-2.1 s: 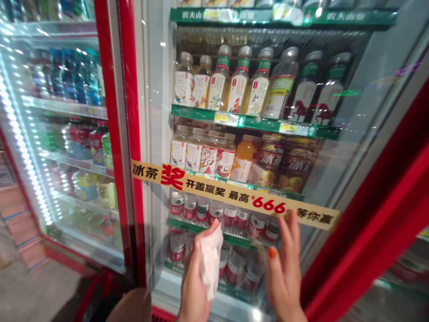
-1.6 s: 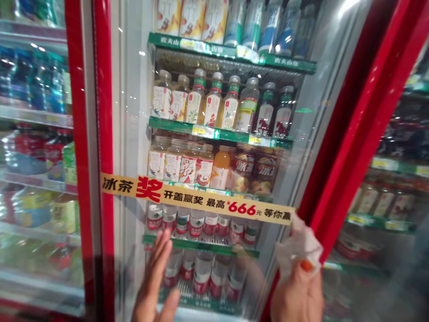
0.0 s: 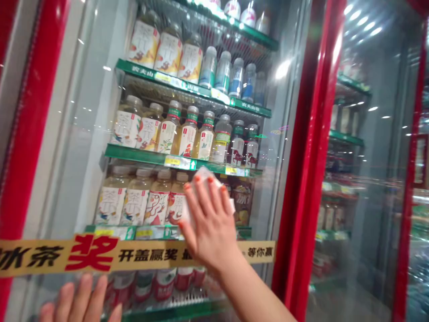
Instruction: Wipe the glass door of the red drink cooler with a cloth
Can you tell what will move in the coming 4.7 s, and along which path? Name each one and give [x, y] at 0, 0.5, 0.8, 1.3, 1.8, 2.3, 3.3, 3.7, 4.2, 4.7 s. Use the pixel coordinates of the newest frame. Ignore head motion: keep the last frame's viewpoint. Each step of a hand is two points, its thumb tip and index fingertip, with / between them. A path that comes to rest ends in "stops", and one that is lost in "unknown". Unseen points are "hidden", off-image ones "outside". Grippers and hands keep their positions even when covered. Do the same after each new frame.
white cloth: [206, 193] [203, 201] [249, 156] [175, 93] [226, 246] [185, 315] outside outside outside [206, 300]
right hand: [191, 220]/[200, 188] [197, 214]/[196, 183] [225, 164]/[246, 147] [139, 99]/[151, 72] [206, 264]/[224, 242] outside/[195, 305] outside/[159, 318] outside outside [196, 311]/[201, 284]

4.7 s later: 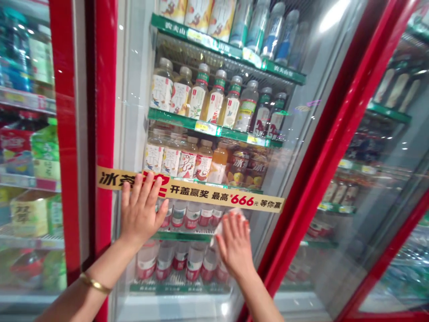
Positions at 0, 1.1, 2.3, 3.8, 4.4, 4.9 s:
white cloth: [227, 225] [234, 185] [157, 189] [266, 212] [215, 228] [220, 220]
left hand: [167, 200]/[160, 179] [154, 225]/[147, 208] [149, 231]/[144, 217] stops
right hand: [219, 231]/[224, 215] [219, 196]/[240, 182] [158, 202]/[142, 180] [250, 212]/[275, 205] [201, 235]/[224, 226] [204, 227]/[224, 216]

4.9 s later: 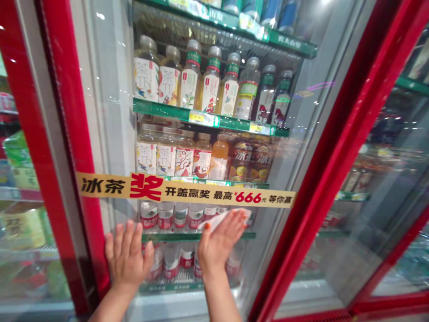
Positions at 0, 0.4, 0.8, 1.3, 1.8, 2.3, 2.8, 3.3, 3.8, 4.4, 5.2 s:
white cloth: [224, 219] [262, 231] [188, 208] [186, 215] [201, 158] [237, 118] [281, 165] [223, 227] [192, 256] [182, 198] [249, 245]
right hand: [206, 227]/[228, 214] [244, 233]/[270, 226] [176, 217]/[187, 191] [173, 227]/[178, 203] [189, 177]/[200, 150] [221, 129]/[244, 103] [256, 178]/[275, 155] [207, 238]/[219, 221] [178, 266]/[184, 248] [168, 220]/[170, 197] [231, 247]/[249, 236]

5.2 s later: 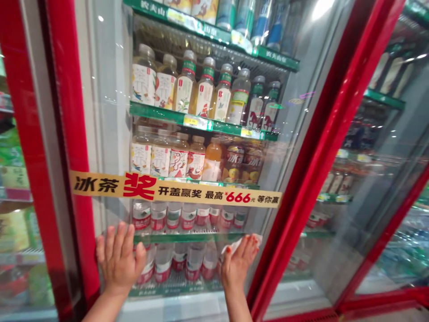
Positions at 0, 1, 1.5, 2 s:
white cloth: [241, 245] [218, 265] [212, 231] [201, 188]
left hand: [142, 241]/[132, 229] [142, 243]/[132, 230] [141, 243]/[132, 230] [135, 239]/[123, 224]
right hand: [224, 248]/[241, 236] [201, 270]/[213, 255] [196, 240]/[212, 221] [188, 201]/[194, 175]

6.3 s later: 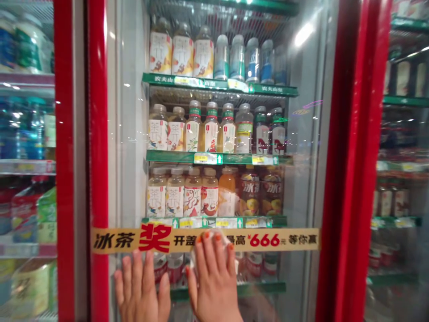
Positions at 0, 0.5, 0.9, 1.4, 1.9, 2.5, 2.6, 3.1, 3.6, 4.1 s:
white cloth: [210, 247] [214, 201] [281, 198] [206, 186] [156, 193] [182, 264] [174, 312] [184, 273] [130, 260] [148, 195]
left hand: [161, 273]/[148, 256] [150, 284]/[143, 267] [152, 281]/[143, 267] [214, 235]/[208, 196] [180, 211]/[159, 182] [192, 276]/[198, 250] [188, 316]/[200, 291] [199, 284]/[202, 253] [159, 257]/[135, 241] [183, 203]/[153, 172]
right hand: [199, 263]/[205, 238] [200, 221]/[215, 195] [256, 203]/[285, 185] [206, 219]/[223, 184] [267, 241]/[278, 215] [267, 239]/[279, 215] [267, 239]/[279, 215] [267, 258]/[278, 236] unknown

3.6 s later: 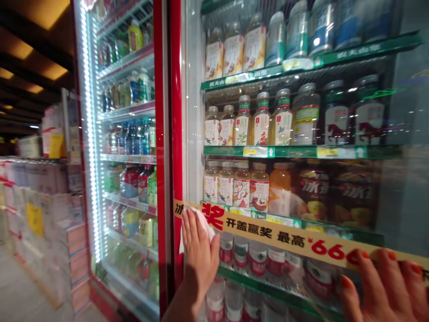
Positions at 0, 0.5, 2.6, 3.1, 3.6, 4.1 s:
white cloth: [196, 227] [208, 180] hidden [238, 302] outside outside
left hand: [215, 233]/[199, 214] [234, 191]/[211, 162] unknown

